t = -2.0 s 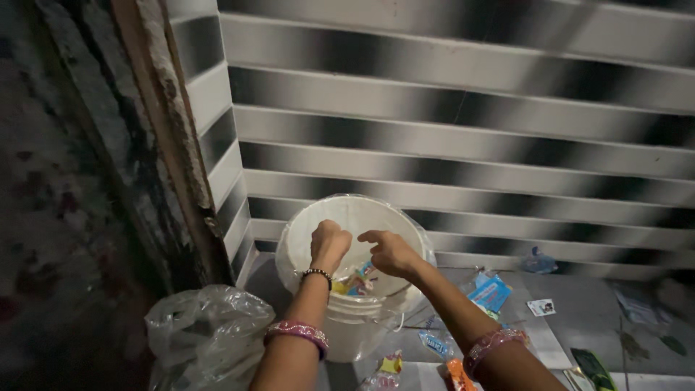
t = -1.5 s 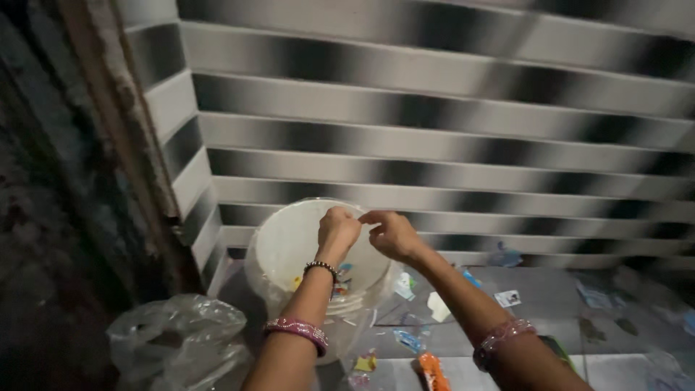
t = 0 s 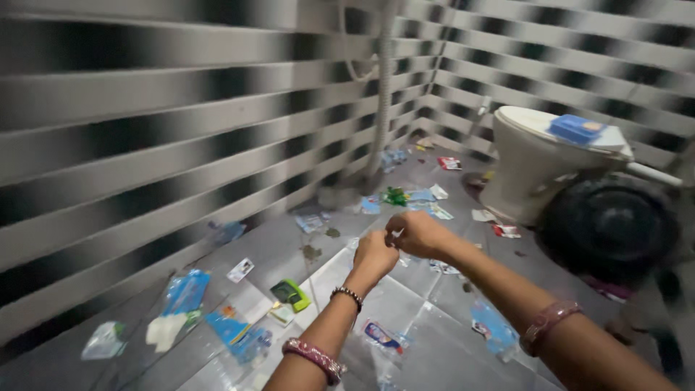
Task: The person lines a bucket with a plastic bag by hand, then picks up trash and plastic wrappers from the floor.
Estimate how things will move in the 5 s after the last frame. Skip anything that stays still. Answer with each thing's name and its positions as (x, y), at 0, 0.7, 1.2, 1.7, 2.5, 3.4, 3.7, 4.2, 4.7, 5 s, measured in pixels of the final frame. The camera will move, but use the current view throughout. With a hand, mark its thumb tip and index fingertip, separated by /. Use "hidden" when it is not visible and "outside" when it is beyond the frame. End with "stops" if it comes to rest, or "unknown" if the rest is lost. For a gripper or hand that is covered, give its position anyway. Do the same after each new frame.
small green and yellow wrapper: (422, 232) (422, 232) (422, 232) (422, 232) (422, 232) (422, 232) (411, 219) (398, 203) (346, 193) (291, 196)
left hand: (392, 247)/(393, 243) (412, 239)/(411, 233) (431, 230)/(429, 225) (431, 228)/(427, 229) (421, 221)/(417, 226) (414, 220)/(410, 227) (413, 217)/(408, 223) (388, 215)/(376, 215) (335, 207)/(331, 208) (277, 205)/(274, 208)
right hand: (395, 242)/(388, 234) (448, 229)/(440, 221) (446, 231)/(437, 226) (441, 244)/(431, 237) (413, 251)/(413, 237) (414, 256)/(420, 233) (418, 239)/(417, 225) (416, 219)/(406, 208) (374, 210)/(360, 198) (320, 218)/(303, 206)

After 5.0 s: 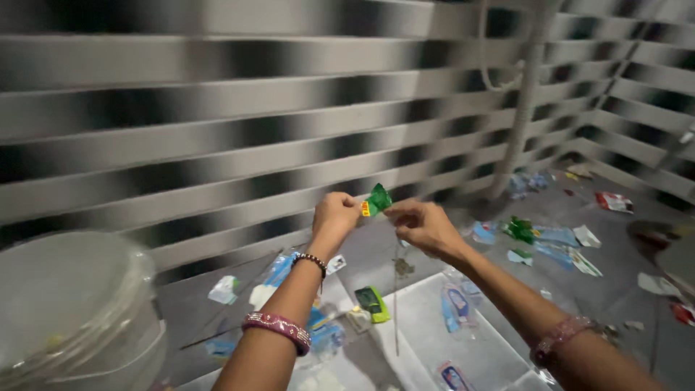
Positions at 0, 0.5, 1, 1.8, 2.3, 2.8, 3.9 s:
small green and yellow wrapper: (377, 200) (255, 184) (146, 216) (87, 267) hidden hidden hidden
left hand: (362, 205)/(359, 208) (225, 200)/(229, 196) (101, 230)/(110, 234) (56, 276)/(52, 280) (83, 249)/(83, 249) (255, 207)/(259, 203) (525, 256)/(524, 250)
right hand: (402, 231)/(387, 213) (270, 212)/(257, 191) (156, 243)/(142, 223) (113, 273)/(98, 244) (137, 262)/(127, 237) (280, 223)/(274, 204) (547, 254)/(539, 240)

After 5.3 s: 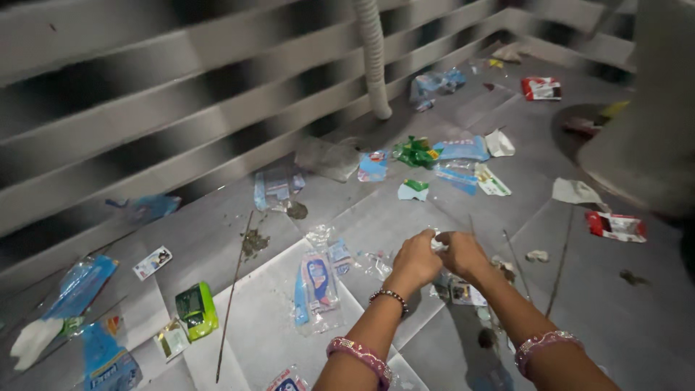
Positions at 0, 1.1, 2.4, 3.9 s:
crumpled silver-white wrapper: (439, 243) (440, 238) (382, 202) outside
left hand: (434, 255)/(434, 235) (424, 256)/(419, 234) (355, 229)/(354, 216) outside
right hand: (437, 253)/(437, 239) (427, 257)/(432, 240) (395, 206)/(391, 208) outside

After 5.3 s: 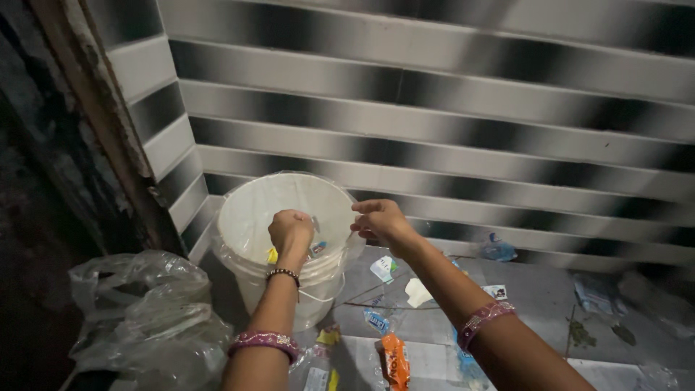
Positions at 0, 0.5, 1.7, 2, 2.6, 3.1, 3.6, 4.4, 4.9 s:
left hand: (300, 218)/(308, 221) (312, 219)/(317, 217) (561, 251)/(559, 249) (585, 279)/(581, 277) (538, 284)/(541, 285) (498, 294)/(500, 292) (482, 300)/(480, 287) (479, 302)/(474, 290) (490, 298)/(483, 295)
right hand: (357, 221)/(353, 209) (363, 220)/(358, 209) (571, 255)/(561, 253) (606, 282)/(598, 281) (565, 299)/(561, 297) (518, 307)/(519, 301) (494, 307)/(503, 285) (502, 302)/(507, 299) (502, 292)/(501, 296)

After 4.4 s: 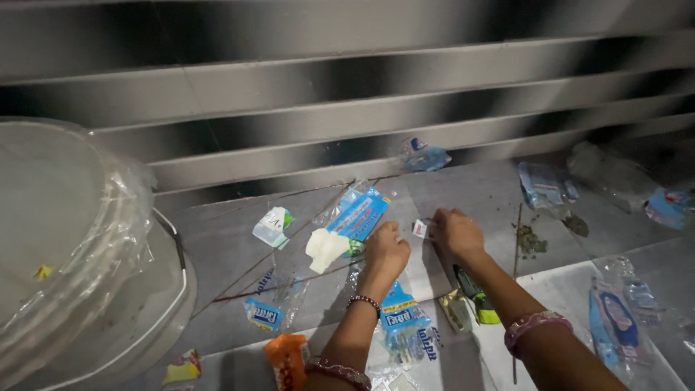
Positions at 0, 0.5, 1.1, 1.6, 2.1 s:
small white printed sachet: (424, 229) (423, 226) (396, 221) (233, 210) outside
left hand: (402, 240)/(395, 224) (413, 237)/(404, 233) (382, 209)/(382, 214) (261, 176)/(264, 180) outside
right hand: (432, 229)/(438, 222) (427, 225)/(427, 228) (408, 215)/(400, 212) (309, 201)/(319, 202) (75, 195)/(95, 185)

